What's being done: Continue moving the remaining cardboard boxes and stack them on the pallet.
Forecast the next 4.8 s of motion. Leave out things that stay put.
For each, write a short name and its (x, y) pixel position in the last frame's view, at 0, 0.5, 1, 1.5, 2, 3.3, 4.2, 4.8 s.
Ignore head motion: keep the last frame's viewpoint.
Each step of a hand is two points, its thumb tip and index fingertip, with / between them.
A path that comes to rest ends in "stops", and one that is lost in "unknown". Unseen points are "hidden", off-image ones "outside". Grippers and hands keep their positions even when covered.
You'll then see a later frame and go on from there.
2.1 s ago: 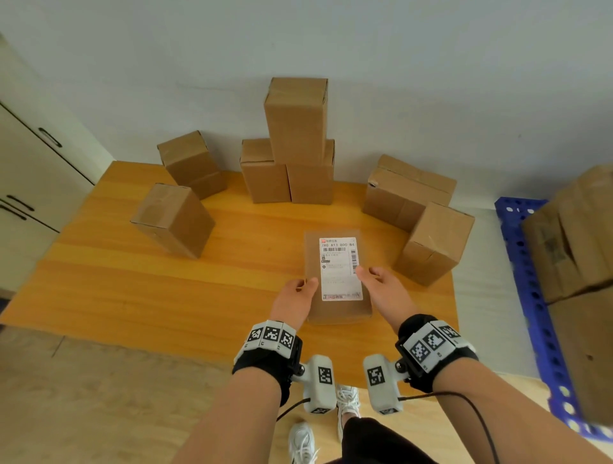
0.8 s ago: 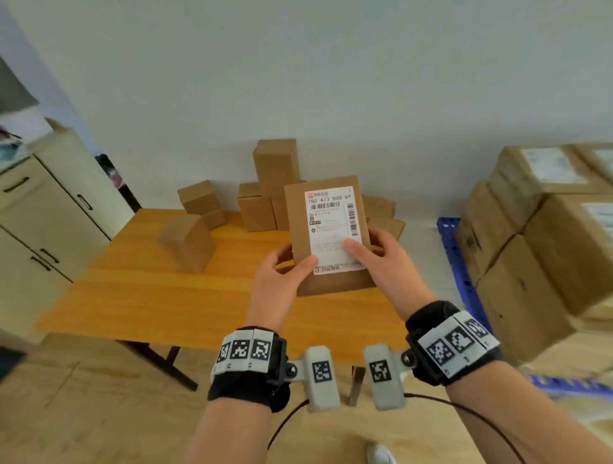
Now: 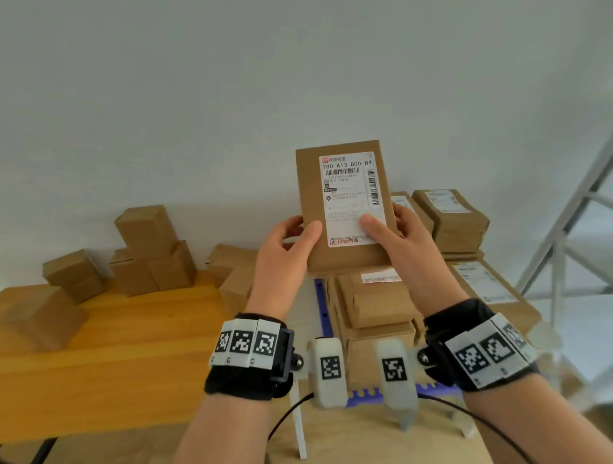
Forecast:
cardboard box with red-marked label: (346, 208) (497, 228) (470, 264) (463, 265) (456, 261) (434, 267) hidden hidden
left hand: (317, 219)/(306, 210) (442, 233)/(441, 240) (431, 265)/(422, 263) (445, 281)/(421, 260) (439, 281)/(420, 260) (206, 302)/(201, 280) outside outside
right hand: (363, 214)/(376, 201) (499, 225)/(489, 220) (471, 258)/(467, 255) (459, 259)/(458, 256) (452, 253)/(453, 250) (274, 268)/(281, 242) (36, 325)/(56, 304) (34, 299)/(51, 287)

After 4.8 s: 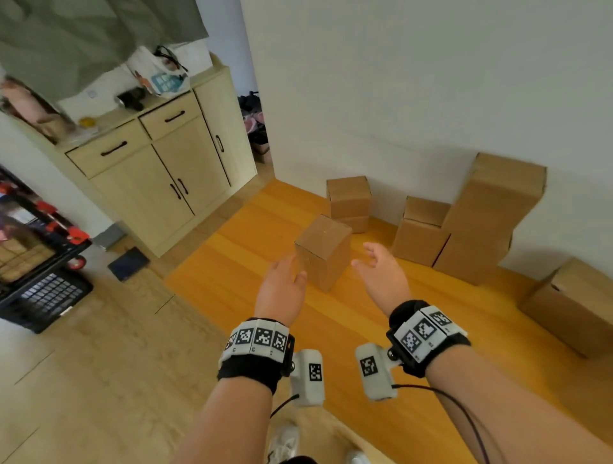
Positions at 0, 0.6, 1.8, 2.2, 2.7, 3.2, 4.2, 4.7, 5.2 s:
small cardboard box with blue-marked label: (324, 252) (327, 250) (345, 300) (339, 316) (359, 312) (387, 328) (379, 308) stops
creased cardboard box with yellow-marked label: (573, 304) (573, 304) (573, 304) (573, 304) (573, 304) (573, 304) (573, 304) (595, 311) outside
left hand: (302, 268)/(296, 249) (306, 242)/(307, 244) (325, 286)/(319, 258) (334, 292)/(347, 274) (340, 289)/(331, 289) (360, 312)/(357, 306) (582, 286)/(562, 254) (584, 289)/(564, 272) outside/(591, 257)
right hand: (354, 256)/(365, 240) (333, 245)/(349, 224) (346, 313)/(364, 304) (354, 312)/(367, 300) (374, 316)/(396, 323) (399, 341)/(425, 341) outside outside outside

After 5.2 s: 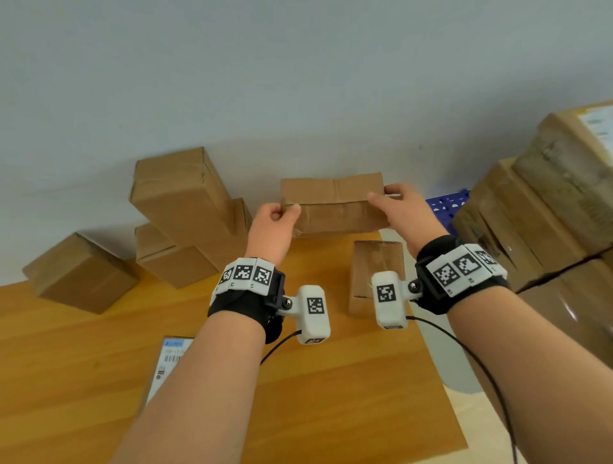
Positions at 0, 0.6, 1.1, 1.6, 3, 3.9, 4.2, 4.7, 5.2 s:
creased cardboard box with yellow-marked label: (333, 204) (284, 324) (296, 419) (289, 422) hidden outside outside outside outside
left hand: (301, 203)/(288, 206) (222, 350)/(228, 344) (237, 419)/(229, 389) (276, 456)/(272, 440) unknown
right hand: (369, 191)/(382, 186) (337, 332)/(346, 325) (335, 443)/(359, 426) (302, 458)/(332, 420) unknown

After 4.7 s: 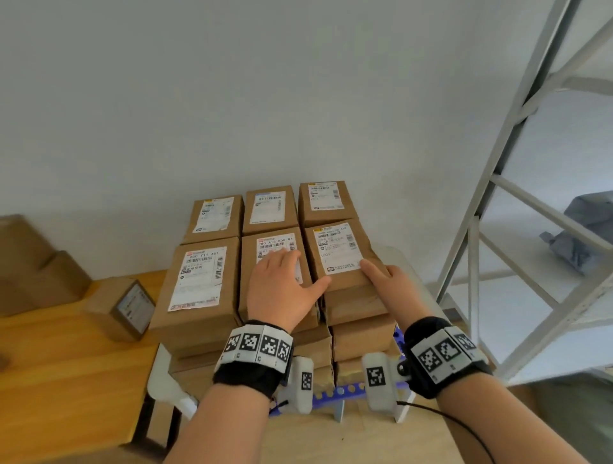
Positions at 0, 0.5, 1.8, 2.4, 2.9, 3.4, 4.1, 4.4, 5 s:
creased cardboard box with yellow-marked label: (346, 263) (347, 263) (349, 264) (369, 256) stops
left hand: (330, 275)/(300, 251) (331, 271)/(303, 244) (254, 275)/(216, 263) (177, 279)/(141, 263) outside outside outside outside outside
right hand: (363, 258)/(372, 269) (364, 254)/(378, 264) (367, 258)/(382, 247) (274, 234)/(287, 204) (6, 325)/(35, 289) outside outside outside outside

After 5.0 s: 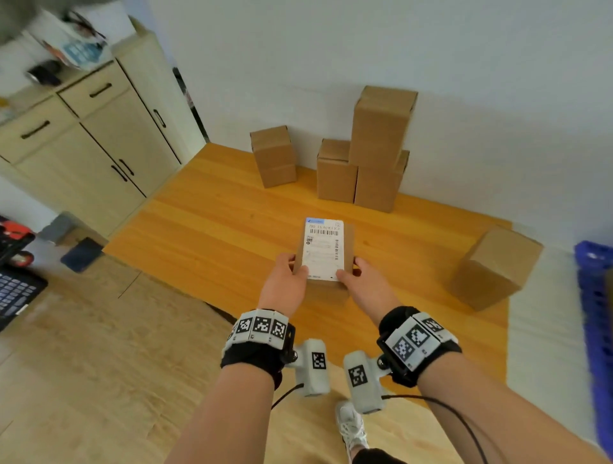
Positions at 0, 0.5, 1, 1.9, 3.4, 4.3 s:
small cardboard box with blue-marked label: (325, 254) (425, 207) outside outside outside outside
left hand: (303, 264)/(295, 254) (403, 234)/(384, 197) outside outside (539, 193)/(520, 182) (486, 275)/(466, 268)
right hand: (338, 270)/(342, 262) (462, 258)/(476, 224) outside outside outside (520, 279)/(529, 254)

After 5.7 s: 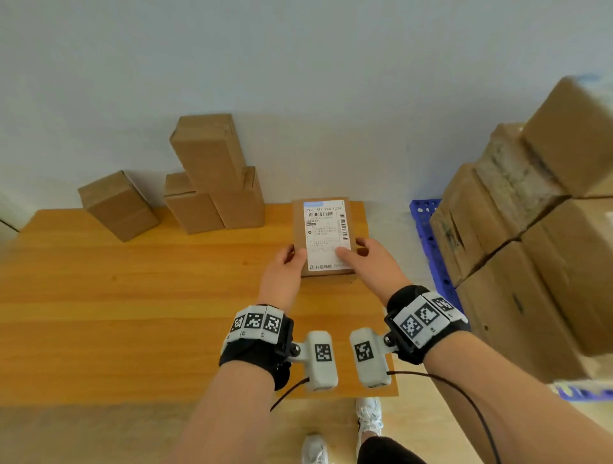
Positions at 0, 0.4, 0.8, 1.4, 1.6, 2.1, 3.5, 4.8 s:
small cardboard box with blue-marked label: (324, 236) (374, 147) outside outside outside outside hidden hidden
left hand: (303, 247)/(295, 240) (340, 160)/(337, 150) (525, 9)/(533, 16) outside outside outside (604, 76)/(573, 8) (165, 147)/(151, 134)
right hand: (338, 247)/(352, 236) (395, 160)/(409, 150) outside outside outside outside outside (222, 143)/(239, 135)

